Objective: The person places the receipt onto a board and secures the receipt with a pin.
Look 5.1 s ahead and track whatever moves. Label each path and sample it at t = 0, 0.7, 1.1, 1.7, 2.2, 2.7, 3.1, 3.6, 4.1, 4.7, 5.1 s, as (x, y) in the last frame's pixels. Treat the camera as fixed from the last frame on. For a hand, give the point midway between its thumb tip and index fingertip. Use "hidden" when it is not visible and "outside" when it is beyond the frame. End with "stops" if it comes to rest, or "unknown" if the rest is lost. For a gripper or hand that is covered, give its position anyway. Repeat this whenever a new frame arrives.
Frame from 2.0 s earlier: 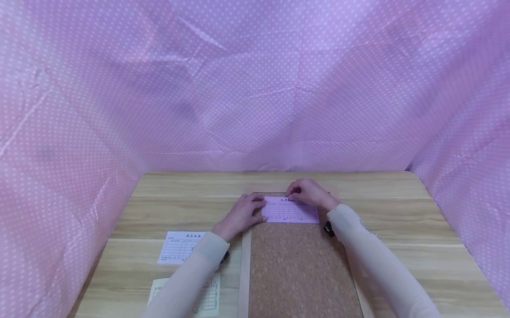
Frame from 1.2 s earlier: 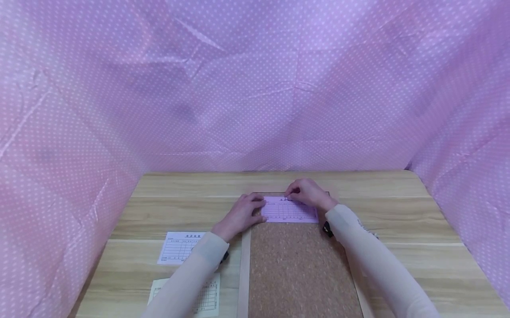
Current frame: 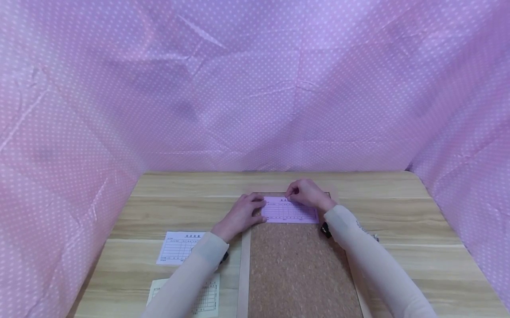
left hand: (264, 212) (264, 212) (264, 211) (264, 212) (264, 212) (264, 212) (264, 211) (264, 214) (266, 221) (263, 235) (255, 245)
right hand: (287, 200) (287, 200) (287, 199) (288, 200) (287, 200) (288, 200) (290, 198) (295, 201) (302, 214) (321, 231) (335, 243)

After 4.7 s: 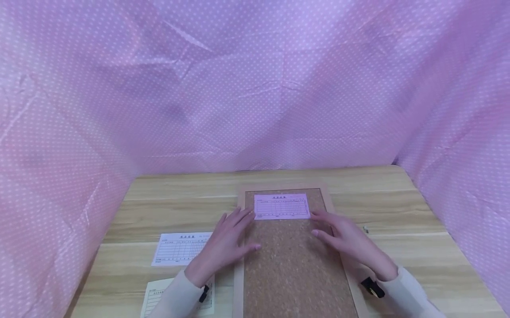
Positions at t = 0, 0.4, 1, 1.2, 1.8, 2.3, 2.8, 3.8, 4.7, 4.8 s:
left hand: (255, 232) (247, 242) (217, 244) (205, 242) (175, 236) (163, 237) (163, 239) (161, 246) (157, 240) (156, 239)
right hand: (311, 225) (325, 236) (337, 249) (337, 250) (337, 252) (334, 254) stops

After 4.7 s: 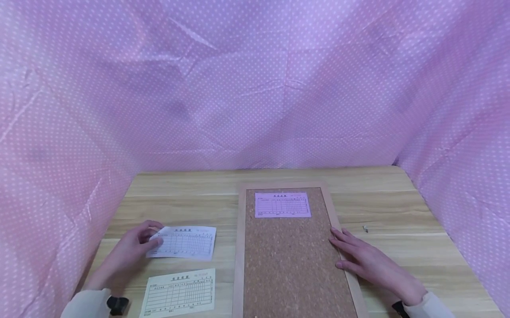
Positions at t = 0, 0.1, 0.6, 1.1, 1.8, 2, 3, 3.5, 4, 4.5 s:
white paper receipt: (182, 242) (183, 241) (188, 236) (199, 235) (222, 232) (229, 232) (257, 236) (272, 236) (283, 237) (289, 240)
left hand: (158, 236) (157, 235) (161, 233) (172, 232) (195, 230) (200, 229) (228, 233) (242, 232) (252, 233) (259, 236)
right hand: (333, 254) (333, 254) (332, 253) (333, 254) (332, 253) (332, 253) (333, 253) (332, 250) (329, 238) (324, 236)

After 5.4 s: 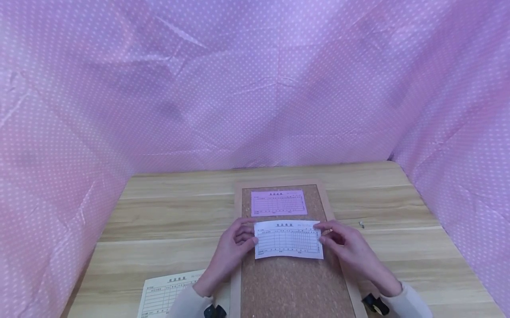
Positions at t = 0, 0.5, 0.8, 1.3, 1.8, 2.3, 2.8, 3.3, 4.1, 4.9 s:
right hand: (317, 237) (316, 236) (313, 235) (311, 233) (309, 231) (307, 229) (305, 228) (306, 228) (305, 232) (305, 233)

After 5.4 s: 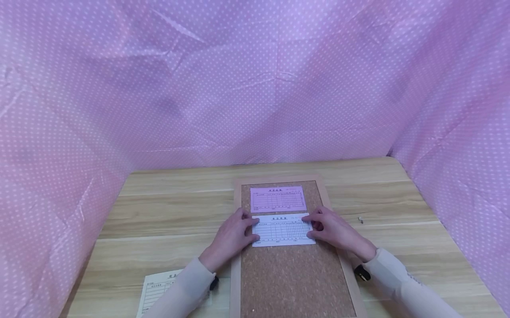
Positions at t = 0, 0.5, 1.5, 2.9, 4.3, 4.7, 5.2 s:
right hand: (304, 229) (308, 230) (350, 216) (359, 217) stops

